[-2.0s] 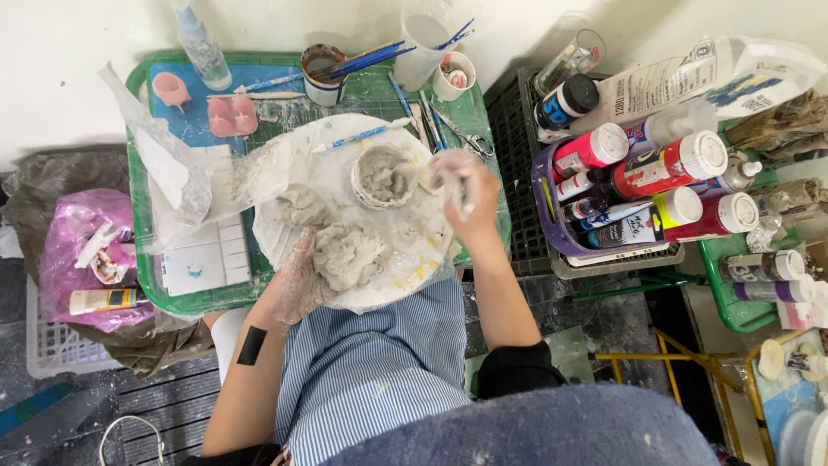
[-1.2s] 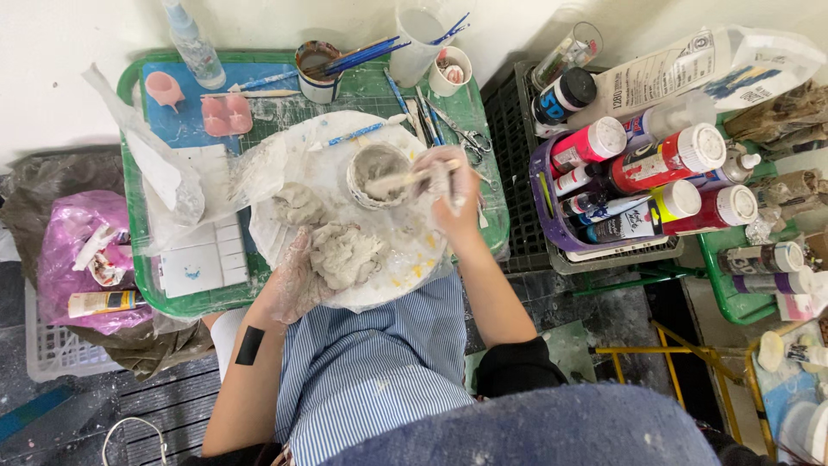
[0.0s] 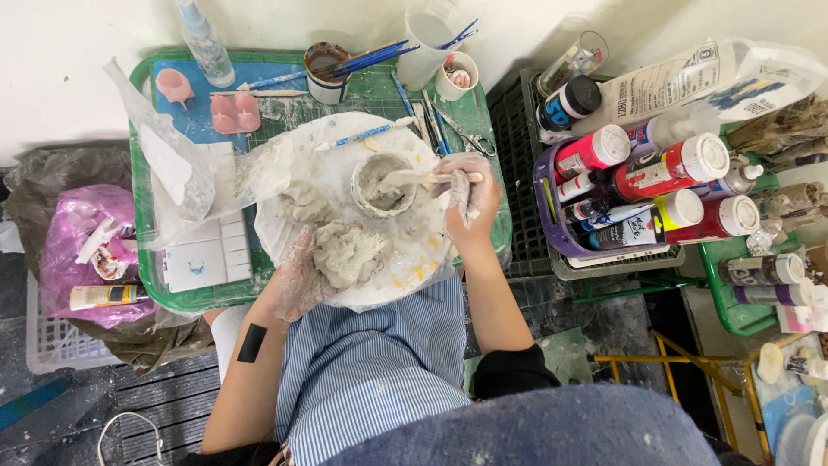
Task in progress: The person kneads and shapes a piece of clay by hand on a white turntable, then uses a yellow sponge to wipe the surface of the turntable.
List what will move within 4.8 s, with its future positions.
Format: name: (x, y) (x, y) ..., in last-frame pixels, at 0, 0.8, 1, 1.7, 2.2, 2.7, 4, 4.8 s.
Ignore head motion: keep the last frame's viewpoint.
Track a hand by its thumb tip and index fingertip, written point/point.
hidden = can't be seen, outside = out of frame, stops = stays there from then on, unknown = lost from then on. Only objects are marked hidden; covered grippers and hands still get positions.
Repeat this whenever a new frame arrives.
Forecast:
wooden sculpting spatula: (431, 179) (436, 177) (407, 190) (412, 192) (416, 182) (425, 187) (403, 189) (425, 186)
right hand: (453, 169)/(451, 168) (460, 165)/(455, 166) (425, 179)/(423, 180) (426, 187)/(422, 186) (428, 179)/(428, 182) (445, 171)/(440, 173) (419, 182)/(417, 184) (442, 158)/(433, 167)

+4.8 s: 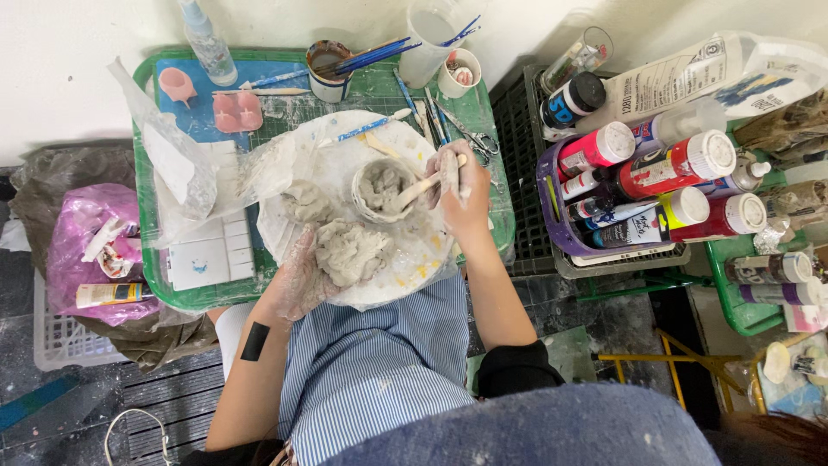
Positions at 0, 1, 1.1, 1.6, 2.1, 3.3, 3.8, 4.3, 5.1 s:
wooden sculpting spatula: (427, 183) (418, 180) (435, 169) (412, 170) (433, 177) (428, 185) (434, 175) (404, 234) (424, 195)
left hand: (307, 225)/(348, 224) (308, 225)/(348, 224) (307, 227)/(342, 224) (306, 224)/(349, 224) (306, 226)/(343, 227) (312, 227)/(353, 228) (312, 226)/(352, 226) (312, 225)/(351, 226) (339, 252)/(352, 228)
right hand: (445, 155)/(436, 163) (436, 169)/(431, 172) (463, 157)/(455, 158) (431, 155)/(424, 156) (453, 171)/(449, 172) (485, 178)/(472, 181) (489, 172)/(474, 173) (437, 222)/(434, 216) (452, 213)/(477, 180)

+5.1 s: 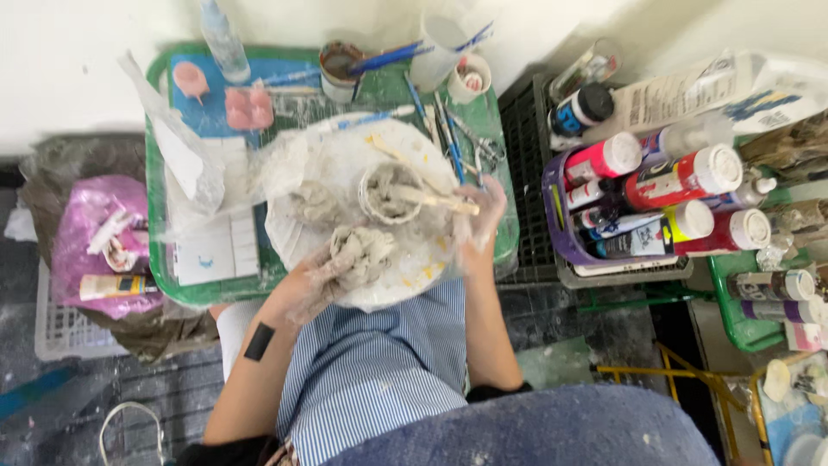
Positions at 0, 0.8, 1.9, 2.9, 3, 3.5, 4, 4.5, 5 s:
large lump of grey clay: (360, 254) (370, 261) (376, 264) (376, 257) (378, 256) (359, 265) (365, 252) (380, 246) (374, 267)
left hand: (347, 253)/(360, 230) (338, 247)/(364, 230) (365, 276)/(367, 251) (367, 271)/(359, 253) (371, 267)/(353, 249) (332, 269)/(331, 259) (339, 254)/(332, 236) (353, 266)/(350, 249) (390, 290)/(358, 232)
right hand: (459, 218)/(485, 186) (383, 272)/(385, 238) (382, 295)/(386, 238) (382, 278)/(394, 235) (383, 275)/(392, 237) (382, 293)/(405, 242) (393, 290)/(403, 245) (389, 287)/(406, 213) (402, 285)/(393, 232)

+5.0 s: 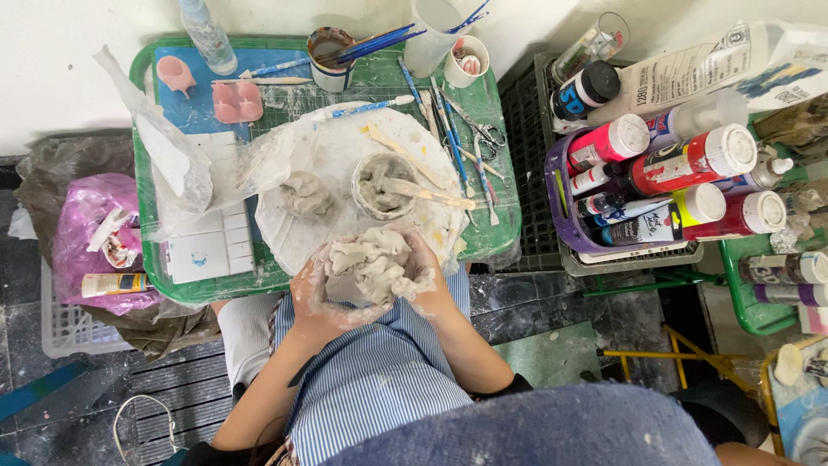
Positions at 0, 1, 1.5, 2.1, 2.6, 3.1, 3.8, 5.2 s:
large lump of grey clay: (367, 267) (370, 267) (352, 248) (318, 232) (367, 233) (365, 237) (362, 249) (358, 251)
left hand: (384, 290)/(350, 231) (370, 283)/(354, 254) (352, 254)/(339, 232) (308, 242)/(305, 220) (349, 256)/(343, 231) (336, 255)/(341, 230) (359, 271)/(345, 238) (378, 294)/(331, 234)
right hand: (397, 285)/(387, 229) (369, 290)/(387, 249) (361, 290)/(389, 228) (404, 294)/(436, 214) (351, 303)/(372, 245) (391, 282)/(432, 223) (372, 270)/(381, 240) (388, 280)/(383, 240)

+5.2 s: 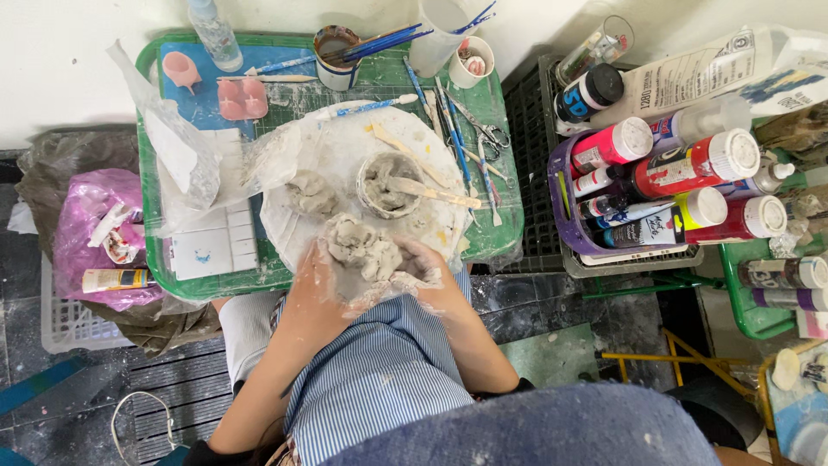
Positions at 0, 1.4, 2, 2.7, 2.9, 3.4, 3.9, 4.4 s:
large lump of grey clay: (362, 249) (379, 254) (376, 251) (383, 246) (383, 249) (382, 245) (392, 248) (385, 248)
left hand: (382, 292)/(336, 231) (325, 244)/(352, 219) (380, 292)/(369, 262) (377, 281)/(361, 236) (380, 282)/(363, 241) (369, 269)/(360, 237) (366, 273)/(364, 237) (352, 278)/(359, 257)
right hand: (392, 278)/(387, 238) (403, 279)/(395, 240) (387, 264)/(386, 242) (383, 262)/(389, 222) (384, 270)/(389, 224) (380, 262)/(387, 226) (393, 257)/(403, 222) (404, 259)/(403, 223)

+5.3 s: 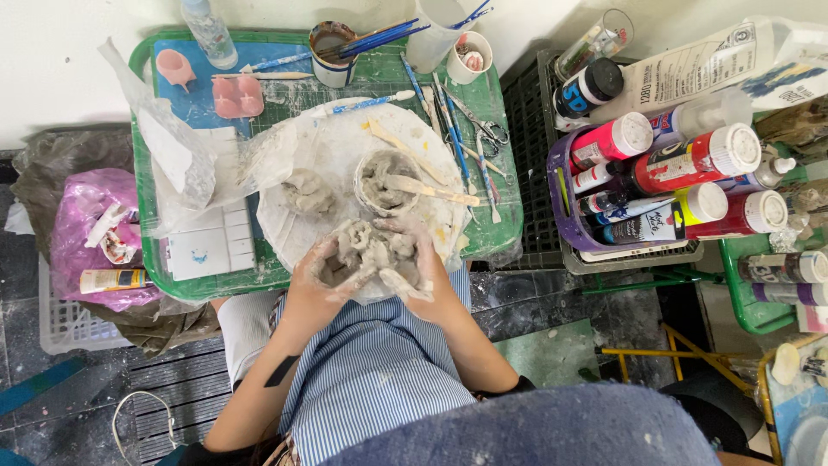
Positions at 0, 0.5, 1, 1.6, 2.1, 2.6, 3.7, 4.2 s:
large lump of grey clay: (367, 249) (378, 252) (371, 237) (389, 247) (448, 237) (449, 224) (417, 225) (405, 223)
white cup of wet clay: (387, 183) (387, 183) (387, 183) (387, 183) (387, 183) (389, 174) (378, 151) (378, 151)
small lump of grey clay: (308, 193) (308, 193) (308, 193) (308, 193) (308, 193) (308, 193) (305, 204) (310, 223)
left hand: (365, 273)/(352, 236) (359, 277)/(348, 245) (349, 256)/(337, 211) (366, 289)/(367, 274) (365, 259)/(356, 216) (347, 218)/(382, 209) (306, 237)/(295, 205) (333, 271)/(315, 222)
right hand: (385, 271)/(404, 221) (384, 259)/(387, 240) (400, 261)/(390, 222) (404, 268)/(394, 227) (461, 234)/(450, 212) (467, 224)/(457, 201) (425, 235)/(429, 195) (411, 232)/(420, 194)

